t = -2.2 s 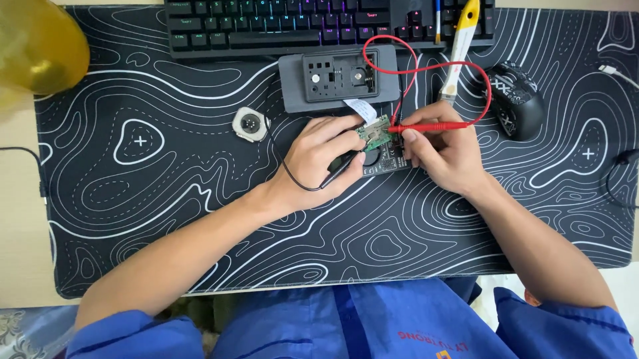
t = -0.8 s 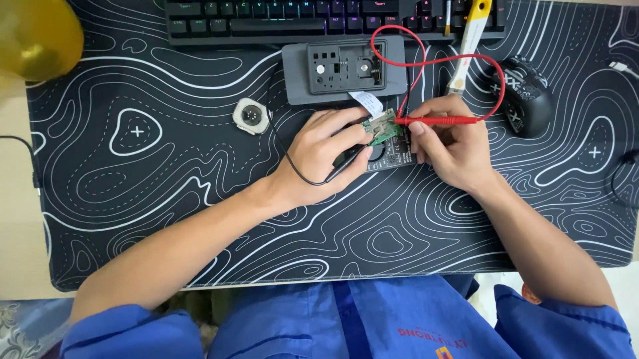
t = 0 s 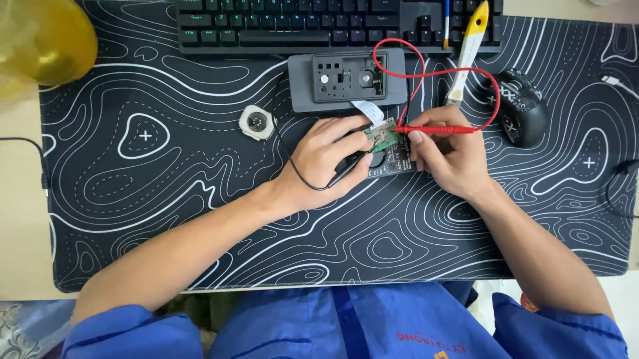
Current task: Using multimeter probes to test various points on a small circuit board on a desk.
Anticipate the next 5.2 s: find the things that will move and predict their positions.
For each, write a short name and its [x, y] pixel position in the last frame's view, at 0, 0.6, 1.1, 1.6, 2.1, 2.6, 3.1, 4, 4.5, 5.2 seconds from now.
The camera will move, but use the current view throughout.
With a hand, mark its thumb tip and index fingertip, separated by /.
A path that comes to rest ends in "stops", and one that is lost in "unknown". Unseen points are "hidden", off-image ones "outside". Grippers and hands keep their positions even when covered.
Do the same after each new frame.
black multimeter probe: [345, 171] [345, 173] [344, 172] [344, 171] [343, 172] [342, 172] [336, 164] [340, 158] [339, 156] [335, 152]
left hand: [368, 155]/[366, 153] [368, 156]/[365, 154] [367, 155]/[364, 155] [368, 155]/[365, 153] [366, 155]/[363, 155] [366, 154]/[362, 156] [364, 149]/[361, 152] [369, 144]/[370, 140] [369, 146]/[370, 141] [367, 136]/[363, 146]
right hand: [416, 136]/[413, 124] [415, 136]/[413, 123] [415, 136]/[413, 124] [414, 135]/[412, 124] [414, 134]/[412, 123] [403, 140]/[403, 132] stops

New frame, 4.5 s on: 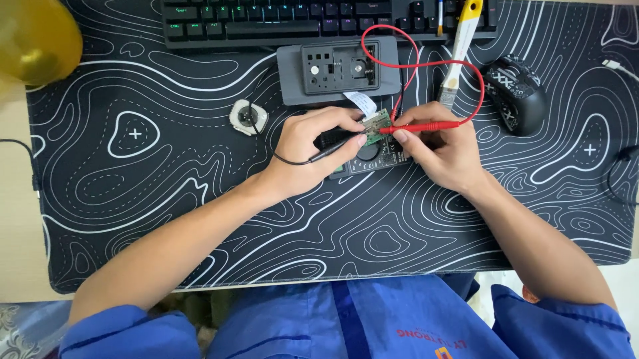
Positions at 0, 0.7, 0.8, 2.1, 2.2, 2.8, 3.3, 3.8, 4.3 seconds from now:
left hand: [363, 137]/[363, 132] [359, 127]/[356, 138] [357, 129]/[353, 140] [359, 133]/[355, 138] [358, 133]/[355, 138] [361, 140]/[359, 140] stops

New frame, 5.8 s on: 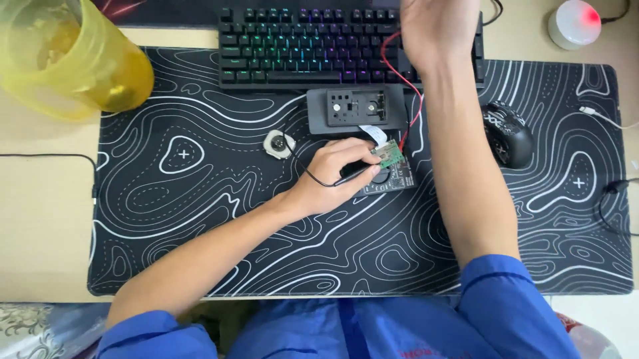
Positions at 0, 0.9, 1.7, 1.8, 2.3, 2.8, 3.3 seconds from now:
red multimeter probe: hidden [410, 13] [428, 132] [427, 133] [432, 137] [430, 147] [429, 154]

